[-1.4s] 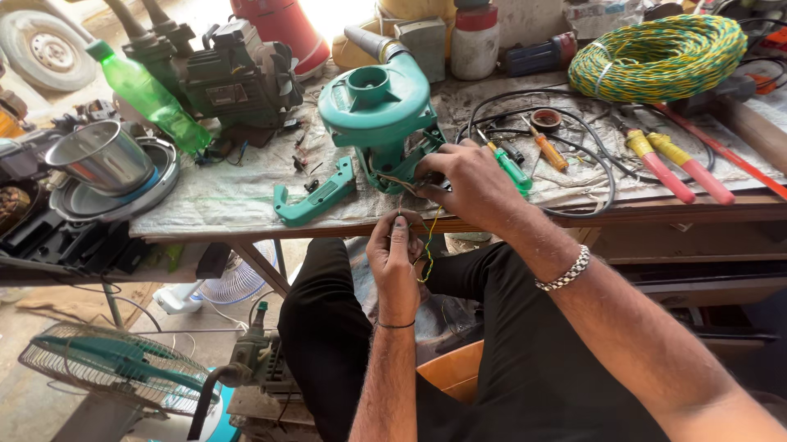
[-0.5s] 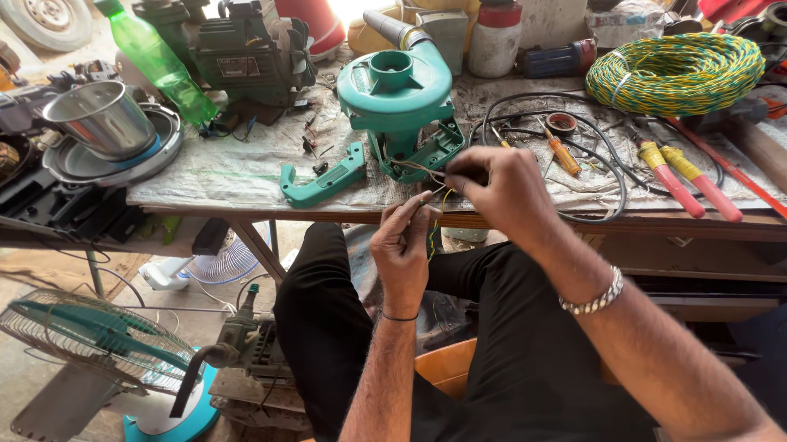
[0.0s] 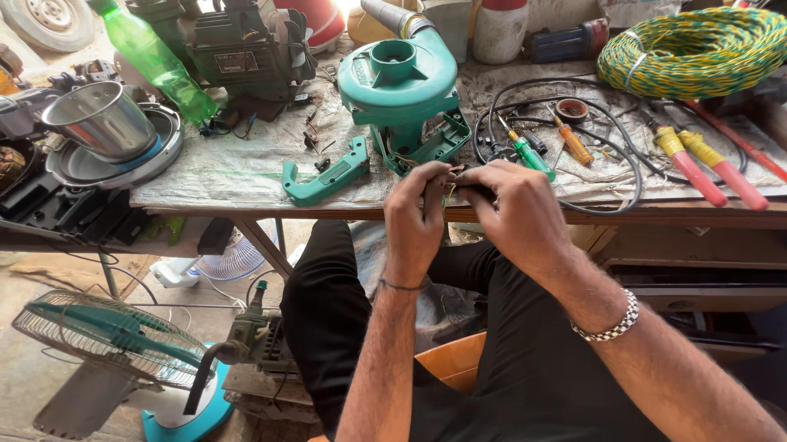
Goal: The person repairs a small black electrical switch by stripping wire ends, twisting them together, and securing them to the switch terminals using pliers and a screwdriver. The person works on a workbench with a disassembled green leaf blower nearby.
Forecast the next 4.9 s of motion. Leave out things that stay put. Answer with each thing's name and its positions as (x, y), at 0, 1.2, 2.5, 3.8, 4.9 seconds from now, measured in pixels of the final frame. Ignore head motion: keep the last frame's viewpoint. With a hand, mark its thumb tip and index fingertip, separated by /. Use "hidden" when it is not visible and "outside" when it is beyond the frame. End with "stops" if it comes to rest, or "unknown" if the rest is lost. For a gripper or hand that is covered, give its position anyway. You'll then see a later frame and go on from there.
small black electrical switch: (472, 193) (469, 179) (463, 188) (457, 178) (462, 179)
short yellow-green wire: (446, 203) (449, 206) (451, 193) stops
right hand: (465, 192)/(460, 177) (473, 168)/(468, 161) (456, 167)/(453, 178) (475, 177)/(462, 164) (467, 164)/(459, 177)

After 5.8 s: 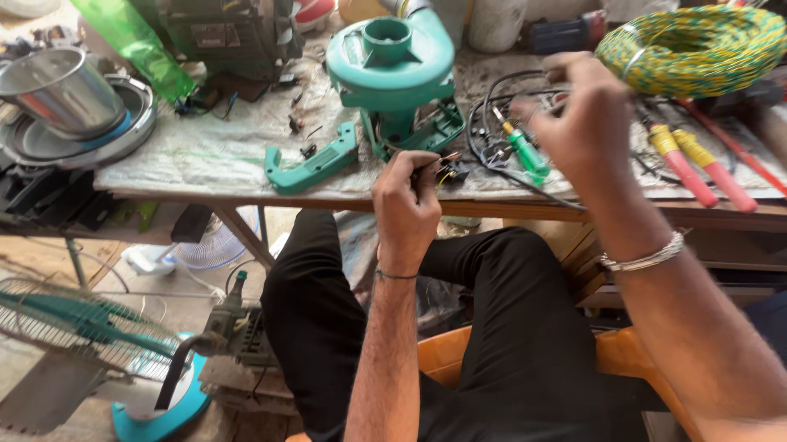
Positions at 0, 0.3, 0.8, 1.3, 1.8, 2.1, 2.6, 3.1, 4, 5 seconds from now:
left hand: (430, 165)/(432, 160) (436, 164)/(436, 157) (436, 165)/(439, 159) (435, 167)/(436, 161) (450, 171)/(451, 163) (448, 169)/(449, 160) (448, 169)/(449, 161) (452, 169)/(453, 161) (446, 169)/(449, 160) (453, 171)/(455, 161)
right hand: (521, 91)/(547, 86) (460, 162)/(456, 151) (462, 148)/(462, 138) (467, 144)/(473, 140) (466, 134)/(474, 153) (464, 159)/(463, 158) (476, 168)/(475, 155) (479, 155)/(481, 151) (477, 167)/(473, 156) (472, 149)/(472, 168)

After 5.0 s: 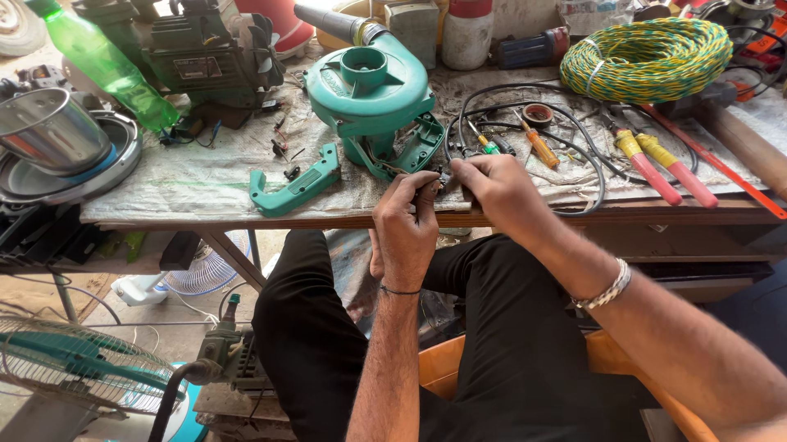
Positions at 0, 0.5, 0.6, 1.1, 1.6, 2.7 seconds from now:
short yellow-green wire: (437, 192) (439, 196) (437, 195) (437, 203) (436, 225) (431, 217)
left hand: (434, 184)/(435, 174) (436, 182)/(436, 173) (435, 182)/(435, 172) (434, 183)/(434, 173) (433, 181)/(434, 171) (411, 192)/(409, 185)
right hand: (450, 162)/(453, 180) (447, 167)/(445, 186) (454, 159)/(451, 175) (450, 174)/(452, 166) (440, 174)/(440, 163) (510, 100)/(503, 85)

